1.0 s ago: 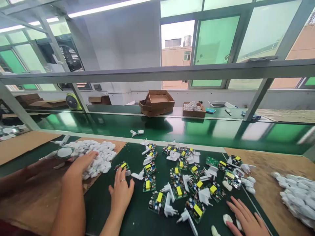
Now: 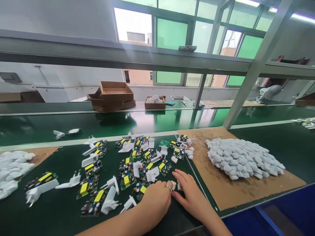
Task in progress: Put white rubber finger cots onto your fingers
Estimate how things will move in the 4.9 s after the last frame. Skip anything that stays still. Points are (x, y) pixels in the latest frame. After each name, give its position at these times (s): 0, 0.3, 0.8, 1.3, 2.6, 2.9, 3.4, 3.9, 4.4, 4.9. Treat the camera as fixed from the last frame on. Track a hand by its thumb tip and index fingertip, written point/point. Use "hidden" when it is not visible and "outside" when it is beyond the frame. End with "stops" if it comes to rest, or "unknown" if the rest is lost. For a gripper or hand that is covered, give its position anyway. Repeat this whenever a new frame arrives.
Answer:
white rubber finger cot: (173, 186) (171, 188) (168, 196) (163, 212) (157, 215) (160, 221) (157, 220) (151, 222) (152, 225) (159, 227)
left hand: (167, 191)/(171, 190) (166, 190)/(169, 186) (160, 198)/(164, 201) (159, 214)/(162, 218) (155, 219)/(149, 233) (157, 222)/(152, 232) (157, 219)/(149, 231) outside (149, 227)/outside (159, 230)/(155, 217)
right hand: (176, 191)/(173, 174) (178, 186)/(174, 176) (181, 203)/(178, 199) (163, 234)/(164, 231) outside/(156, 233) outside outside outside outside (161, 229)/(164, 234)

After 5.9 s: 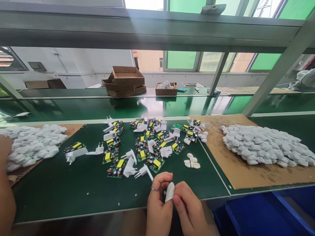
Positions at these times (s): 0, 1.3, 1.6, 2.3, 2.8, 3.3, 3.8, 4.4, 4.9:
white rubber finger cot: (170, 192) (162, 190) (165, 192) (154, 185) (175, 200) (179, 199) (167, 193) stops
white rubber finger cot: (188, 163) (188, 163) (188, 163) (186, 165) (183, 184) (182, 186) (179, 186) stops
left hand: (173, 190)/(169, 180) (158, 190)/(151, 205) (161, 191)/(157, 203) (159, 173)/(160, 180) (180, 191)/(179, 189) (184, 192)/(183, 194) (178, 185)/(179, 191) (176, 186)/(177, 198) (179, 185)/(182, 197)

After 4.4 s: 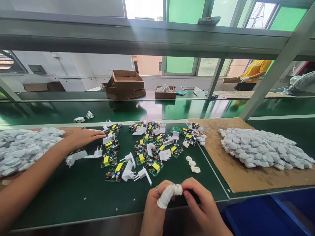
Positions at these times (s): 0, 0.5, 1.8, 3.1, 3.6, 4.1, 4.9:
white rubber finger cot: (165, 197) (166, 197) (170, 200) (169, 201) (169, 208) (158, 213) (165, 207)
white rubber finger cot: (178, 189) (178, 191) (178, 192) (181, 196) (180, 209) (172, 198) (180, 196)
left hand: (175, 190)/(176, 202) (178, 188)/(181, 201) (177, 192)/(180, 202) (178, 190)/(181, 212) (178, 202)/(175, 220) (167, 202)/(174, 206) (176, 195)/(176, 213)
right hand: (185, 192)/(179, 193) (183, 198)/(178, 185) (179, 197)/(173, 190) (182, 192)/(172, 189) (181, 203)/(183, 209) unknown

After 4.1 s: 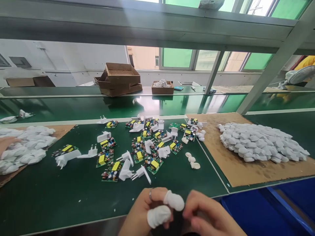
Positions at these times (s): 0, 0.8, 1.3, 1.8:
white rubber finger cot: (158, 216) (166, 208) (172, 209) (158, 205)
white rubber finger cot: (174, 201) (181, 198) (184, 196) (180, 191)
left hand: (169, 204)/(176, 207) (178, 195)/(177, 213) (182, 195)/(173, 206) (173, 187)/(169, 193)

